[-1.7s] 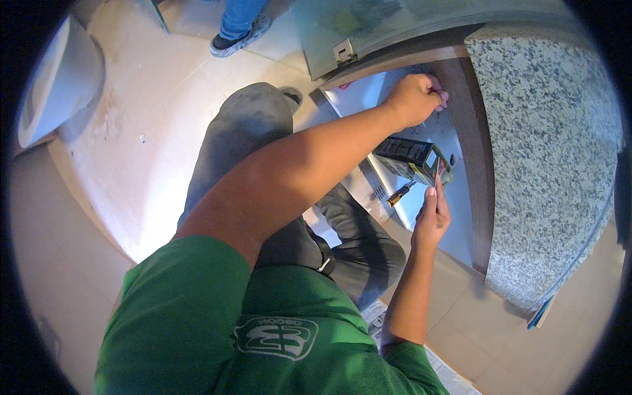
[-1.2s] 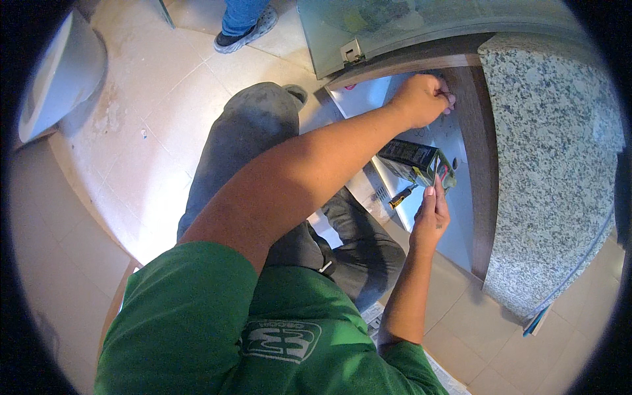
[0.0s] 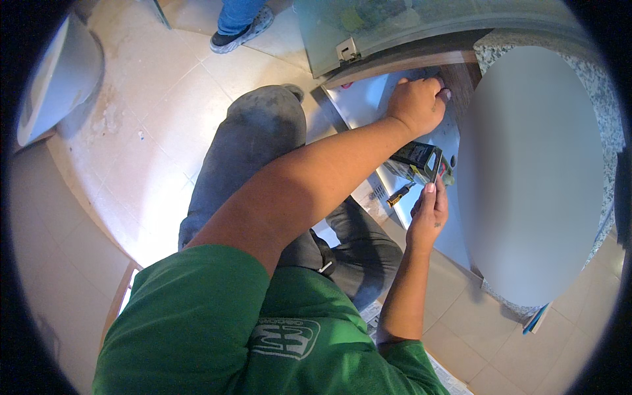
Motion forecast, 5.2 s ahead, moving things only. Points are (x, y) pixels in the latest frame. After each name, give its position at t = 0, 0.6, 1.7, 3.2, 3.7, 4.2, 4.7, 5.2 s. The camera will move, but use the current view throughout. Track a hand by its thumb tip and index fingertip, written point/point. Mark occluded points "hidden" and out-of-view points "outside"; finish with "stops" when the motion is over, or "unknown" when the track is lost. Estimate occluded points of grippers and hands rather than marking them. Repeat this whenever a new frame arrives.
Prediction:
thin metal cutter blade: (436, 169) (432, 166) (438, 160) (438, 123) (440, 114) stops
left hand: (447, 94)/(437, 95) (446, 96)/(442, 101) (446, 102)/(444, 101) (440, 118)/(426, 123) (447, 121)/(428, 127) (445, 122)/(427, 128) (434, 119)/(423, 127) (438, 117)/(425, 125)
right hand: (431, 185)/(434, 172) (427, 183)/(429, 172) (430, 179)/(435, 169) (430, 143)/(428, 136) (427, 137)/(432, 126) (428, 130)/(429, 123) (412, 130)/(425, 125) (413, 127)/(426, 122)

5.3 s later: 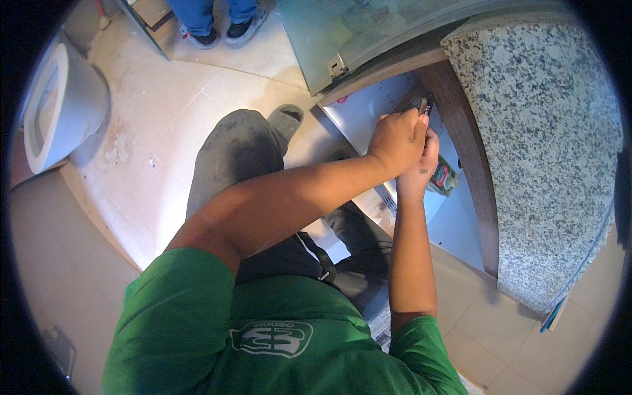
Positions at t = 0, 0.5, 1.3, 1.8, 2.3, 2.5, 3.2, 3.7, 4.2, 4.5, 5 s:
thin metal cutter blade: (427, 114) (427, 110) (429, 108) (433, 108) (433, 109) (433, 109) hidden hidden (433, 105) stops
left hand: (426, 118)/(414, 128) (428, 114)/(414, 121) (429, 111)/(414, 117) (437, 112)/(423, 119) (437, 109)/(424, 119) (434, 109)/(423, 118) (435, 109)/(426, 116) (431, 118)/(424, 114) (438, 119)/(427, 120) (436, 108)/(426, 120) (435, 107)/(426, 116)
right hand: (405, 132)/(418, 126) (405, 130)/(415, 125) (403, 124)/(416, 114) (416, 130)/(417, 124) (423, 126)/(420, 130) (425, 126)/(421, 132) (430, 124)/(426, 135) (430, 122)/(429, 133) (430, 127)/(430, 138) stops

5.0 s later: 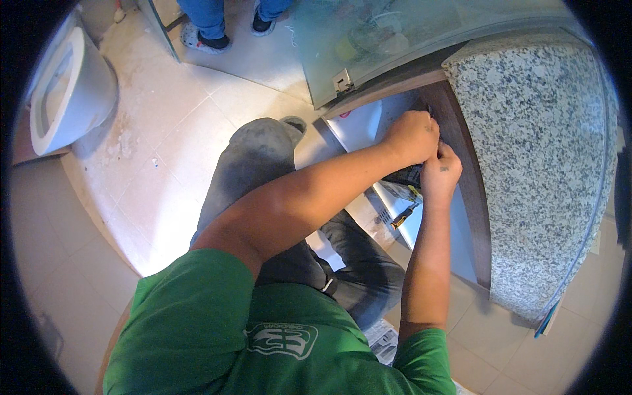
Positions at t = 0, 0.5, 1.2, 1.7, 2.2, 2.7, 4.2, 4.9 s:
thin metal cutter blade: (432, 118) (435, 139) (434, 134) (434, 136) (432, 132) (433, 131) (440, 137) (438, 144)
left hand: (433, 122)/(425, 131) (433, 120)/(423, 128) (431, 118)/(422, 128) (432, 116)/(421, 124) (429, 114)/(420, 125) (430, 112)/(420, 118) (427, 107)/(427, 108) (418, 102)/(422, 106)
right hand: (431, 138)/(431, 153) (427, 137)/(430, 149) (427, 135)/(428, 147) (426, 132)/(430, 150) (422, 133)/(428, 150) (424, 127)/(429, 145) (437, 154)/(433, 156) (435, 159)/(430, 157)

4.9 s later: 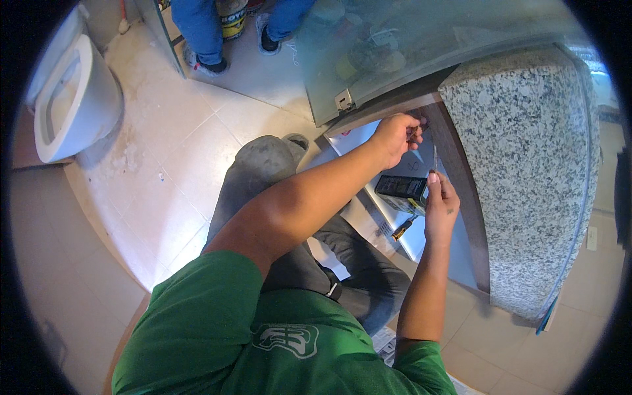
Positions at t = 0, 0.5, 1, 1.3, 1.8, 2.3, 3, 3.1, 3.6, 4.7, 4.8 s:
thin metal cutter blade: (436, 159) (436, 151) (427, 139) (426, 137) (425, 134) (428, 137) (428, 143) (428, 143) (417, 163) (403, 268) (402, 268)
left hand: (416, 121)/(420, 124) (422, 123)/(419, 125) (412, 126)/(416, 122) (412, 128)/(413, 121) (419, 129)/(417, 140) (424, 127)/(415, 138) (421, 124)/(413, 132) (420, 123)/(412, 131) (411, 129)/(406, 128) (409, 118)/(412, 107) (409, 116)/(412, 107)
right hand: (433, 174)/(428, 172) (434, 166)/(429, 163) (427, 153)/(427, 155) (426, 151)/(427, 158) (423, 143)/(425, 151) (424, 144)/(425, 154) (422, 142)/(424, 158) (421, 141)/(424, 159) (417, 177)/(415, 178) (398, 279)/(398, 276) (398, 279)/(397, 276)

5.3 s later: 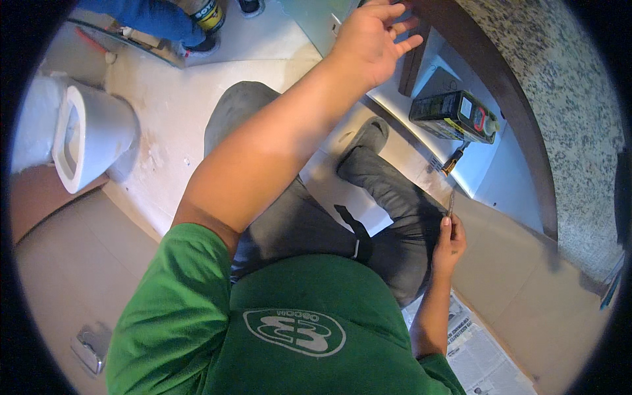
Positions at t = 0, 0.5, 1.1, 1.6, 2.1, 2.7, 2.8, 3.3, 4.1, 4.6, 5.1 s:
thin metal cutter blade: (451, 203) (463, 139) (467, 93) (431, 29) (420, 16) hidden hidden hidden hidden hidden hidden
left hand: (397, 6)/(398, 2) (421, 12)/(422, 9) (428, 22)/(433, 20) (429, 23)/(426, 48) (424, 17)/(418, 37) (424, 18)/(420, 31) (424, 18)/(419, 29) (429, 18)/(423, 37) (421, 13)/(417, 28) (420, 15)/(416, 26) (412, 9)/(410, 26)
right hand: (446, 218)/(448, 214) (456, 153)/(456, 144) (458, 114)/(460, 103) (436, 59)/(442, 51) (423, 51)/(427, 30) (419, 49)/(424, 26) (422, 47)/(421, 26) (428, 48)/(429, 32) (425, 44)/(424, 35) (424, 42)/(422, 31) (417, 36)/(419, 30)

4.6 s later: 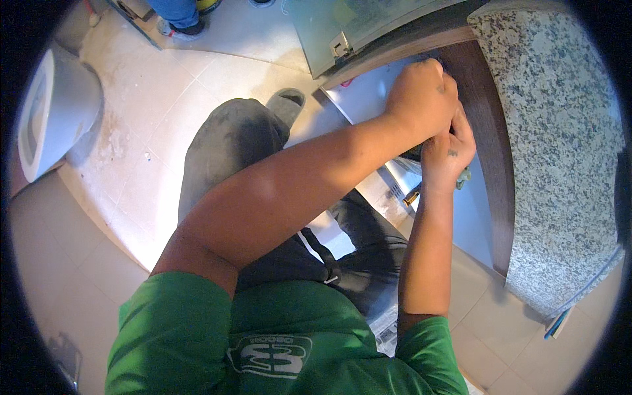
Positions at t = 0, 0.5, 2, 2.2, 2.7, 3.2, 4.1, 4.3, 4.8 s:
thin metal cutter blade: hidden hidden hidden hidden (411, 213) (397, 216) (419, 253) stops
left hand: (446, 77)/(435, 84) (441, 68)/(429, 81) (443, 71)/(430, 80) (441, 79)/(430, 88) (438, 55)/(441, 54) (425, 52)/(430, 58) (434, 65)/(438, 59) (428, 59)/(432, 55) (436, 65)/(439, 61)
right hand: (440, 106)/(441, 93) (435, 97)/(437, 89) (435, 95)/(434, 88) (438, 98)/(440, 90) (414, 221)/(418, 211) (396, 232)/(400, 222) (413, 260)/(421, 253) stops

